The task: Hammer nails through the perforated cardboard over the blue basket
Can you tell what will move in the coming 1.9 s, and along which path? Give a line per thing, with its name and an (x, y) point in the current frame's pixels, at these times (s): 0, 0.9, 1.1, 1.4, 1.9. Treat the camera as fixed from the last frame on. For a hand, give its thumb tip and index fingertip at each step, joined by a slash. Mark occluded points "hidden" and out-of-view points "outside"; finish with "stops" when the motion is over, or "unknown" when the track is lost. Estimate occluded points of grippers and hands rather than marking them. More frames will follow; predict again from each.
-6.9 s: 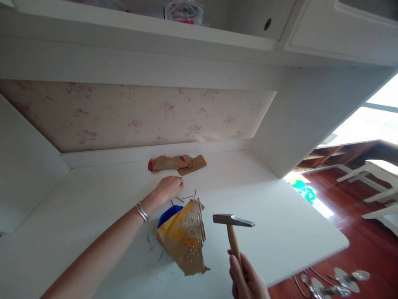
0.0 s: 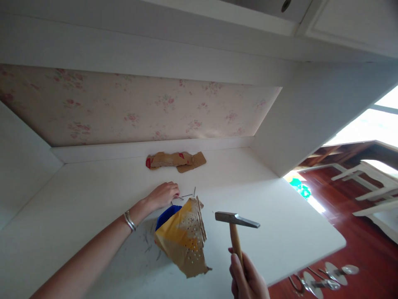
hammer with wooden handle: (234, 233) (219, 236) (218, 238) (216, 237) (215, 237)
thin metal nail: (172, 202) (181, 225) (174, 226) (165, 226) (189, 229)
left hand: (180, 196)/(177, 201) (184, 230)/(187, 224) (178, 230)/(180, 232) (169, 232)/(171, 233) (188, 232)/(192, 234)
right hand: (232, 254)/(225, 253) (218, 260)/(211, 259) (217, 261)/(210, 262) (215, 261)/(209, 260) (215, 261)/(209, 265)

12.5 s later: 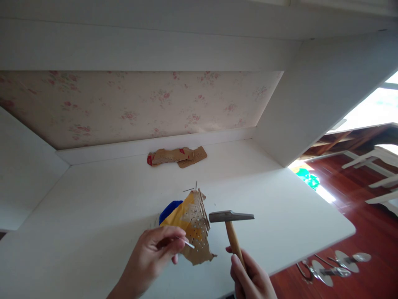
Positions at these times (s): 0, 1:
thin metal nail: (188, 243) (200, 221)
left hand: (183, 241)/(184, 235) (194, 227)/(201, 220)

